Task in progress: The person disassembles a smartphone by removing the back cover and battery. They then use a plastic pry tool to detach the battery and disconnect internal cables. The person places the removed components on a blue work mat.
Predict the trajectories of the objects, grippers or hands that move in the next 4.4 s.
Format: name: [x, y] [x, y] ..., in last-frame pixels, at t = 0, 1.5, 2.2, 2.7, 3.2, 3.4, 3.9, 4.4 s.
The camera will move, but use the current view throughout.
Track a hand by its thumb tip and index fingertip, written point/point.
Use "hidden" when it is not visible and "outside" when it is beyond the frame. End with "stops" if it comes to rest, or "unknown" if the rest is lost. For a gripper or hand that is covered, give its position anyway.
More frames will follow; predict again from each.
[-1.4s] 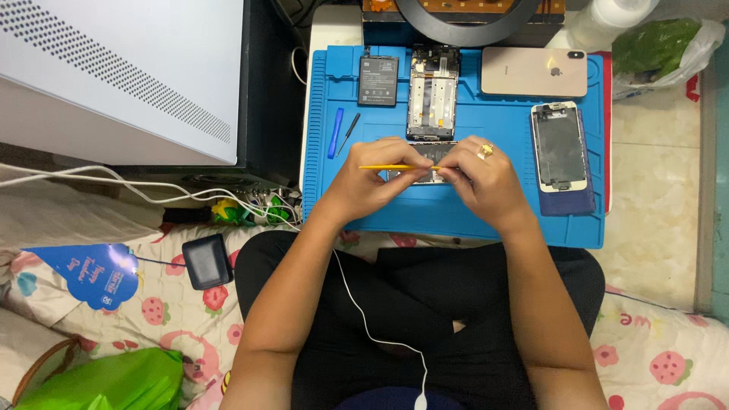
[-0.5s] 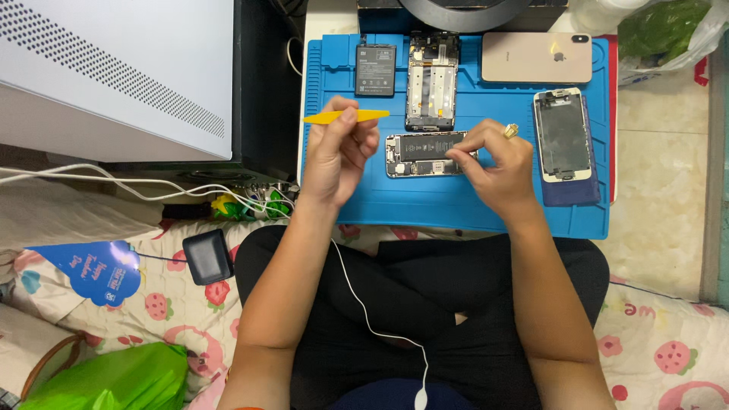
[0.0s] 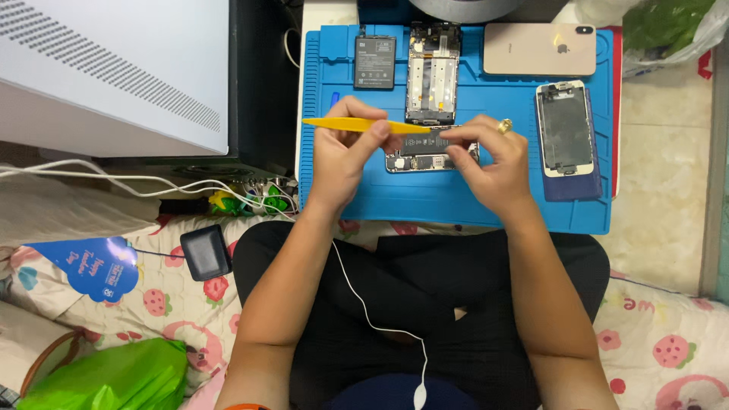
yellow plastic pry tool: [367, 125] [395, 131] [387, 151] [383, 183] [388, 179] [385, 179] [380, 177] [378, 170]
left hand: [388, 123]/[383, 116] [400, 123]/[420, 125] [416, 146]/[419, 146] [396, 177]/[394, 179] [404, 177]/[400, 175] [399, 178]/[397, 180] [390, 181]/[390, 182] [393, 173]/[390, 176]
right hand: [445, 141]/[443, 137] [441, 144]/[435, 160] [454, 136]/[457, 146] [418, 175]/[424, 141] stops

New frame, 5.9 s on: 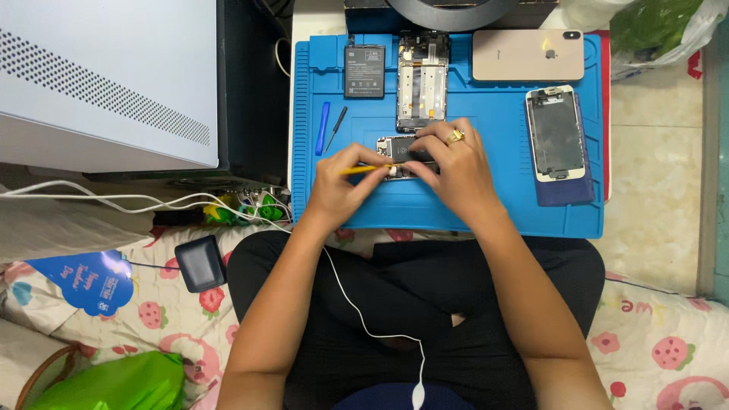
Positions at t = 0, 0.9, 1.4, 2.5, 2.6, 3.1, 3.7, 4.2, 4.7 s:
yellow plastic pry tool: [374, 167] [364, 109] [369, 107] [364, 112] [361, 110] [367, 115] [362, 110] [363, 114] [354, 111]
long black iPhone battery: [408, 148] [408, 148] [408, 148] [408, 148] [408, 148] [408, 148] [408, 148] [422, 149] [423, 150]
left hand: [389, 169]/[384, 163] [381, 123]/[345, 78] [379, 117]/[382, 107] [381, 119]/[378, 113] [378, 118]/[372, 111] [385, 121]/[378, 115] [380, 116]/[369, 106] [379, 122]/[372, 108] [362, 113]/[374, 115]
right hand: [410, 163]/[416, 152] [427, 184]/[439, 135] [428, 186]/[440, 136] [427, 185]/[440, 135] [427, 185]/[440, 134] [426, 185]/[440, 136] [426, 185]/[439, 135] [443, 158]/[445, 142] [445, 155]/[449, 151]

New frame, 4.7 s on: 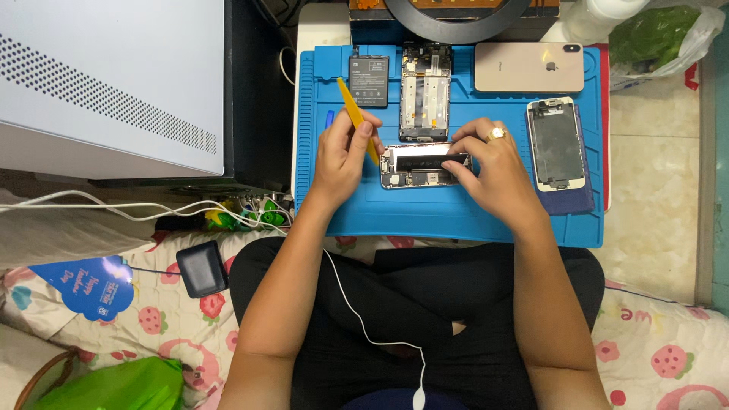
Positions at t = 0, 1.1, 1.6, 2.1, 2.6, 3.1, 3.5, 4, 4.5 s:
yellow plastic pry tool: [359, 120] [401, 152] [397, 161] [376, 143] [372, 140] [373, 139] [378, 141] [391, 147] [395, 144]
long black iPhone battery: [431, 162] [439, 147] [429, 148] [408, 113] [455, 94] [449, 94] [439, 104] stops
left hand: [367, 122]/[378, 124] [411, 156]/[412, 154] [411, 158]/[413, 154] [400, 143]/[408, 130] [391, 137]/[396, 127] [387, 136]/[394, 131] [389, 136]/[398, 136] [396, 159]/[400, 134] [393, 154]/[402, 141]
right hand: [448, 164]/[452, 160] [437, 157]/[437, 151] [436, 154]/[440, 154] [435, 153]/[436, 136] [463, 124]/[457, 133] [474, 108]/[468, 124] [473, 103]/[470, 101] [447, 182]/[468, 135] [451, 189]/[462, 146]

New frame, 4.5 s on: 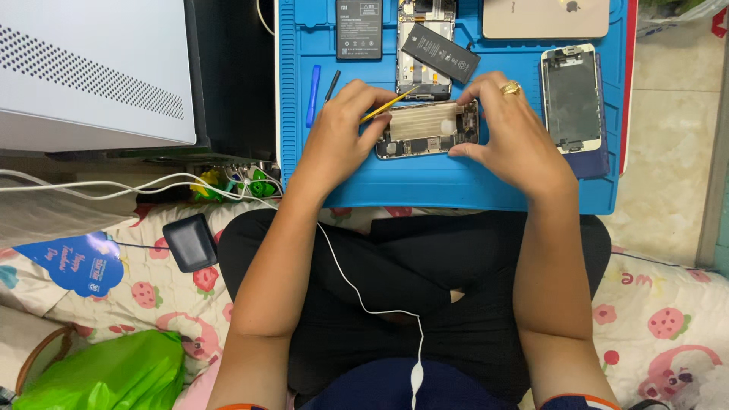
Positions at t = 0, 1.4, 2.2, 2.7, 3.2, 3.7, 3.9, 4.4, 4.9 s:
yellow plastic pry tool: [388, 105] [336, 59] [352, 87] [335, 90] [349, 86] [363, 83] [361, 85] [290, 49] [308, 75]
opened iPhone chassis: [427, 130] [437, 136] stops
left hand: [387, 116]/[396, 102] [347, 76]/[364, 73] [374, 92]/[379, 83] [372, 93]/[377, 82] [375, 90]/[381, 80] [376, 92]/[385, 83] [377, 93]/[384, 82] [313, 73]/[312, 53] [334, 85]/[323, 70]
right hand: [451, 156]/[464, 106] [455, 117]/[443, 100] [388, 156]/[410, 117] [387, 145]/[408, 118] [391, 147]/[409, 123] [390, 147]/[408, 124] [390, 147]/[407, 122] [385, 144]/[405, 124] [385, 143]/[404, 117]

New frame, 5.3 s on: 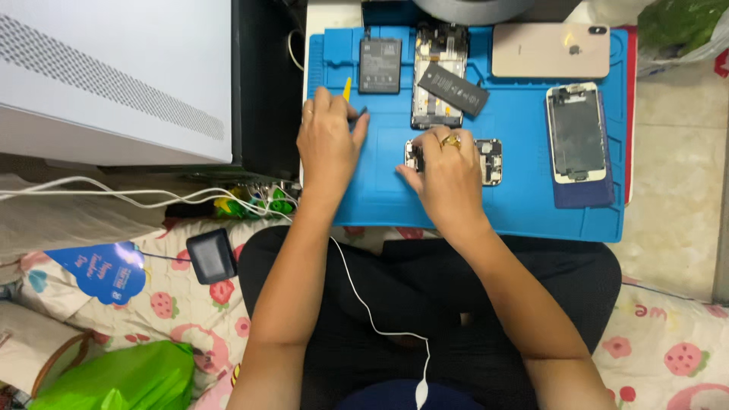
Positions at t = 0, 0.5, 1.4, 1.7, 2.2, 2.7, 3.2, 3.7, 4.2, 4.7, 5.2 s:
small black screwdriver: [362, 113] [374, 116] [391, 126] [399, 132] [405, 132] [413, 133] stops
left hand: [366, 120]/[349, 119] [372, 121]/[362, 127] [391, 121]/[382, 108] [402, 128]/[395, 116] [405, 131]/[399, 121] [415, 132]/[416, 129] [415, 131]/[422, 127] [413, 130]/[415, 125] stops
right hand: [402, 169]/[419, 148] [412, 186]/[420, 149] [408, 190]/[419, 146] [407, 191]/[420, 147] [408, 191]/[421, 146] stops

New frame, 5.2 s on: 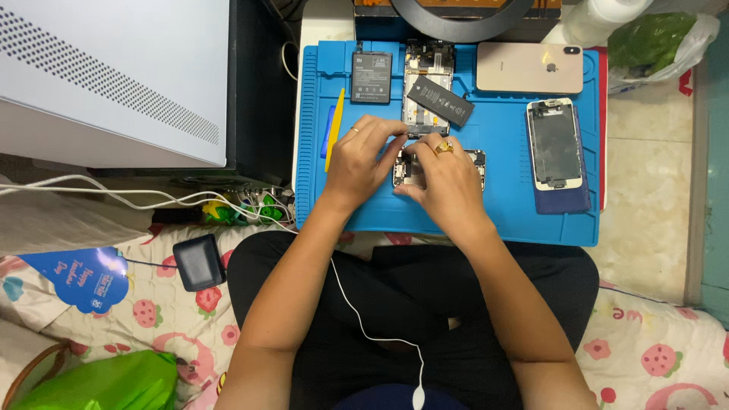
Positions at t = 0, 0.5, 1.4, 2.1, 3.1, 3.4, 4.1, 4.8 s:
left hand: [403, 135]/[405, 131] [402, 135]/[403, 129] [400, 141]/[400, 133] [398, 146]/[400, 137] [402, 145]/[396, 146] stops

